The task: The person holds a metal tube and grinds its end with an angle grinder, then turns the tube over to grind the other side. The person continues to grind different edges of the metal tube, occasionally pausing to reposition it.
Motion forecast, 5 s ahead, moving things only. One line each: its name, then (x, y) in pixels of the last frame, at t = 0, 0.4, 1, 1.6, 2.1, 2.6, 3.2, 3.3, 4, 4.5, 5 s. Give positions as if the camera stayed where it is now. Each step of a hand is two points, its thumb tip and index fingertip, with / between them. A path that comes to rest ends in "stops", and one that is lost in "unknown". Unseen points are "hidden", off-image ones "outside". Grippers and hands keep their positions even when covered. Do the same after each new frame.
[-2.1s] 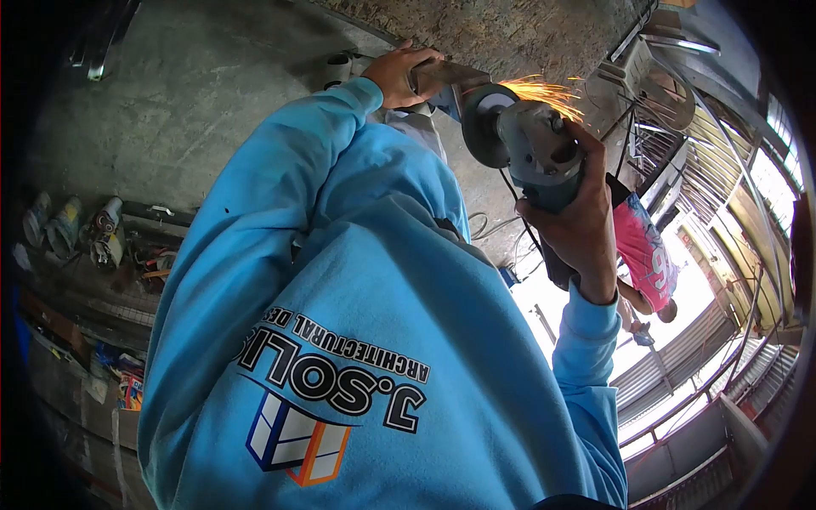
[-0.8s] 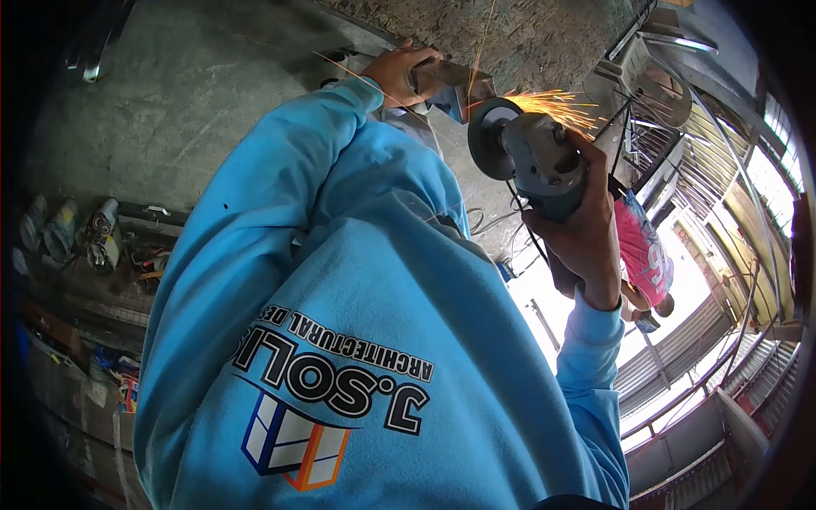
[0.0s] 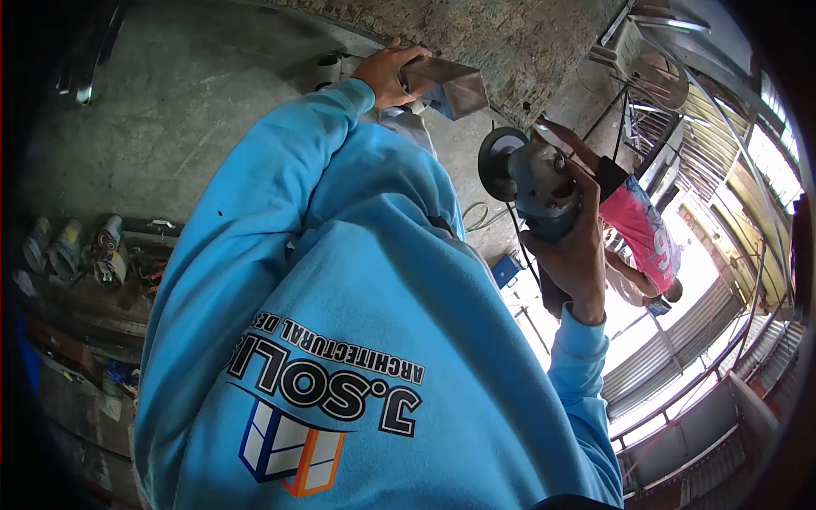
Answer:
angle grinder: (538, 185) (522, 173) (516, 153) (528, 179) (527, 161) (526, 139) (533, 185) (533, 183) (526, 153) (526, 155) (526, 206)
rectangular metal tube: (447, 87) (442, 85) (432, 78) (444, 88) (436, 85) (429, 77) (443, 88) (443, 88) (436, 83) (436, 83) (442, 88)
right hand: (531, 228)/(567, 162) (513, 220)/(558, 153) (512, 201)/(557, 130) (520, 225)/(560, 159) (522, 206)/(564, 139) (520, 188)/(565, 117) (524, 226)/(565, 165) (522, 226)/(565, 166) (519, 198)/(563, 134) (519, 203)/(562, 138) (510, 237)/(556, 192)

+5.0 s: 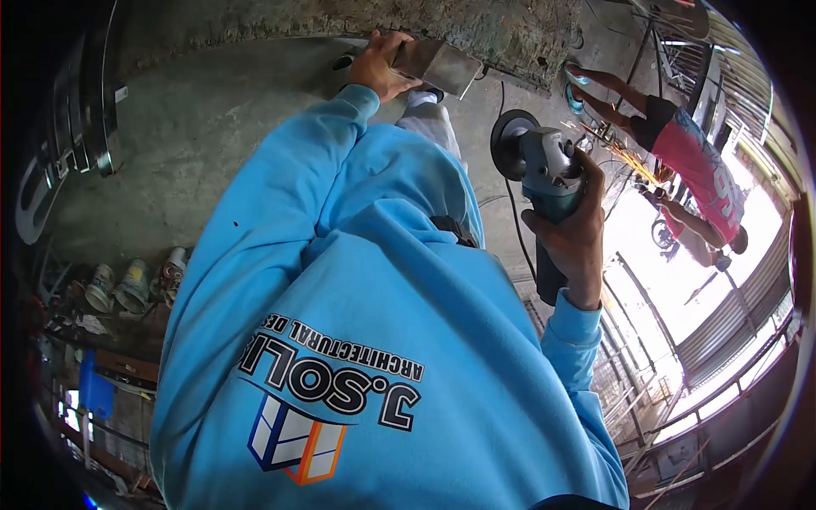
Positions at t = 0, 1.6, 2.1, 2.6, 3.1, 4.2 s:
angle grinder: (546, 172) hidden (630, 77) (635, 92) (581, 104) (584, 108)
rectangular metal tube: (439, 65) hidden (396, 69) (406, 50) (411, 30) (423, 58)
left hand: (413, 80)/(409, 41) (429, 78)/(374, 50) (433, 69)/(388, 69) (421, 50)/(391, 36) (430, 60)/(403, 44) (453, 64)/(434, 45)
right hand: (535, 210)/(576, 150) (633, 145)/(670, 86) (610, 122)/(657, 66) (621, 125)/(664, 81) (578, 146)/(600, 80) (582, 141)/(607, 84)

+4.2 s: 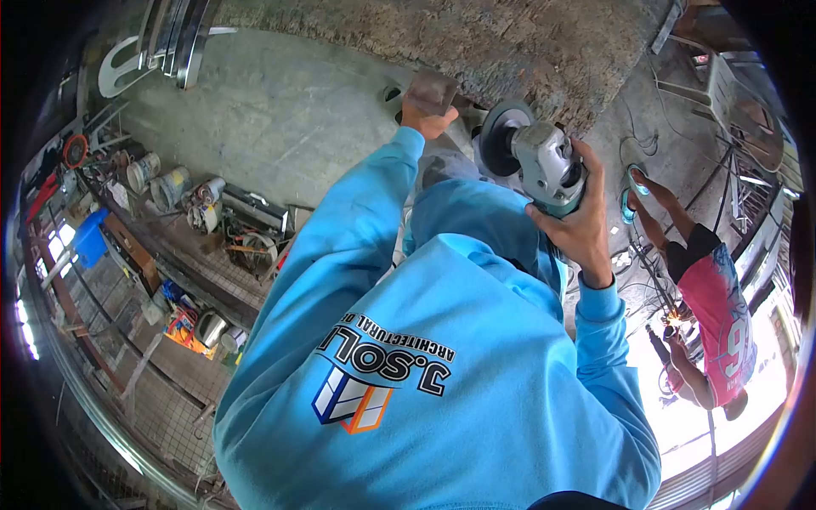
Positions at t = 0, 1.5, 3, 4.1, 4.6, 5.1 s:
angle grinder: (543, 163) (501, 163) (510, 149) (510, 157) (501, 159) (495, 166)
rectangular metal tube: (431, 92) (451, 87) (450, 89) (451, 87) (460, 82) (463, 84)
left hand: (458, 105)/(445, 83) (467, 101)/(439, 78) (472, 104)/(440, 80) (437, 78)/(446, 74) (467, 102)/(440, 81) (460, 100)/(441, 82)
right hand: (537, 203)/(576, 138) (512, 202)/(520, 127) (514, 191)/(530, 115) (515, 193)/(529, 122) (520, 197)/(515, 118) (519, 204)/(511, 126)

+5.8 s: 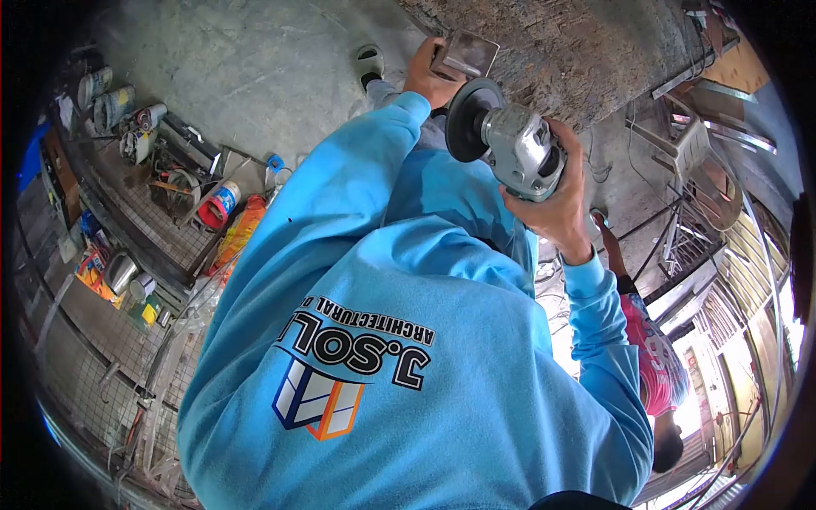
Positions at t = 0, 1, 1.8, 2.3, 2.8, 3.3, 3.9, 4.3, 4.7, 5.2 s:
angle grinder: (516, 145) (516, 151) (522, 128) (527, 118) (523, 138) (534, 106) (527, 140) (529, 117) (522, 134) (527, 117)
left hand: (459, 70)/(445, 47) (462, 76)/(445, 49) (462, 72)/(446, 47) (459, 69)/(444, 48) (461, 71)/(445, 46) (460, 71)/(446, 46) (465, 78)/(447, 49) (455, 67)/(443, 46) (439, 48)/(443, 45) (455, 70)/(442, 45)
right hand: (511, 186)/(548, 116) (513, 195)/(545, 125) (521, 170)/(553, 97) (530, 161)/(558, 89) (531, 181)/(553, 106) (540, 153)/(567, 78) (528, 183)/(556, 109) (515, 162)/(555, 94) (515, 178)/(550, 108) (509, 160)/(552, 93)

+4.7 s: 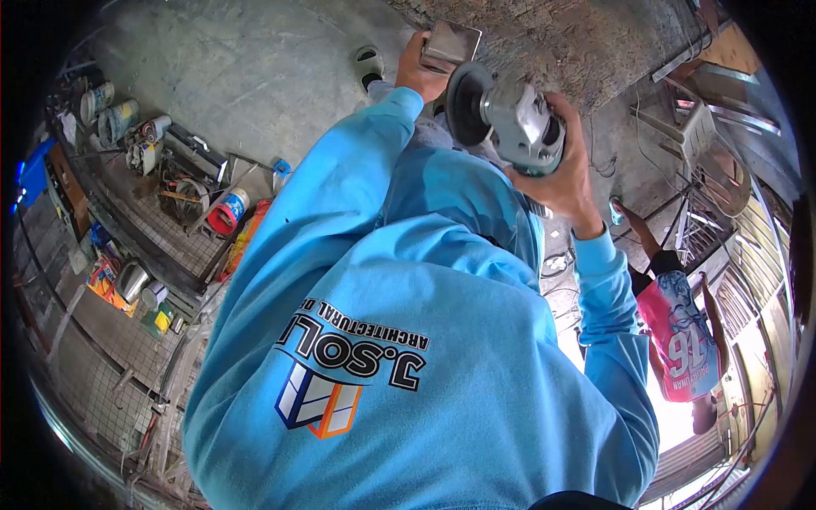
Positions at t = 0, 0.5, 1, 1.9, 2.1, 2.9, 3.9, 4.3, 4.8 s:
angle grinder: (516, 121) (520, 103) (518, 129) (521, 102) (516, 108) (529, 132) (522, 108) (530, 80) (533, 82)
left hand: (432, 42)/(436, 40) (450, 63)/(435, 39) (455, 64)/(439, 40) (457, 64)/(433, 39) (452, 59)/(432, 38) (449, 66)/(437, 31) (464, 57)/(428, 32) stops
right hand: (514, 166)/(544, 92) (506, 148)/(544, 76) (522, 177)/(547, 100) (529, 152)/(550, 69) (524, 157)/(541, 73) (533, 182)/(557, 100) (525, 158)/(549, 74) (528, 127)/(548, 48) (524, 133)/(548, 53)

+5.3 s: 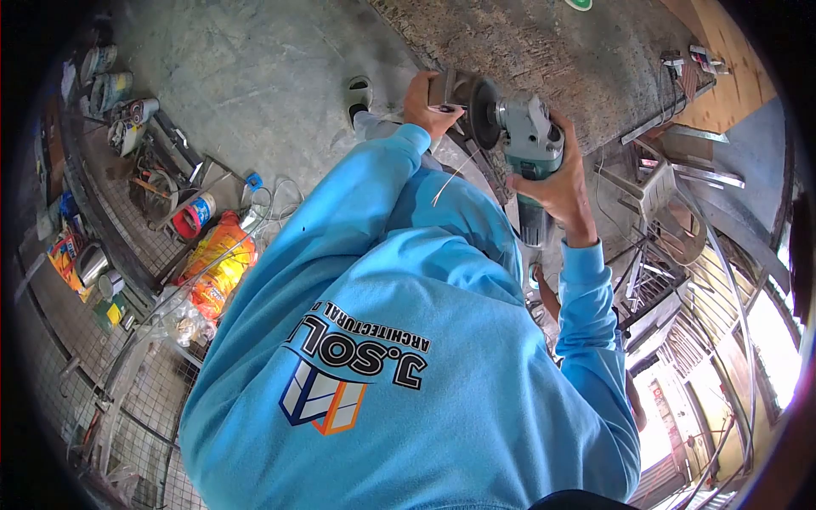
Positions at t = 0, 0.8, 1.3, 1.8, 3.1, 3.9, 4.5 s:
angle grinder: (527, 136) (526, 150) (518, 141) (521, 136) (527, 153) (518, 128) (522, 123)
right hand: (513, 177)/(541, 114) (517, 188)/(543, 118) (523, 185)/(537, 111) (537, 175)/(542, 102) (537, 199)/(547, 119) (530, 172)/(533, 91) (533, 168)/(537, 87)

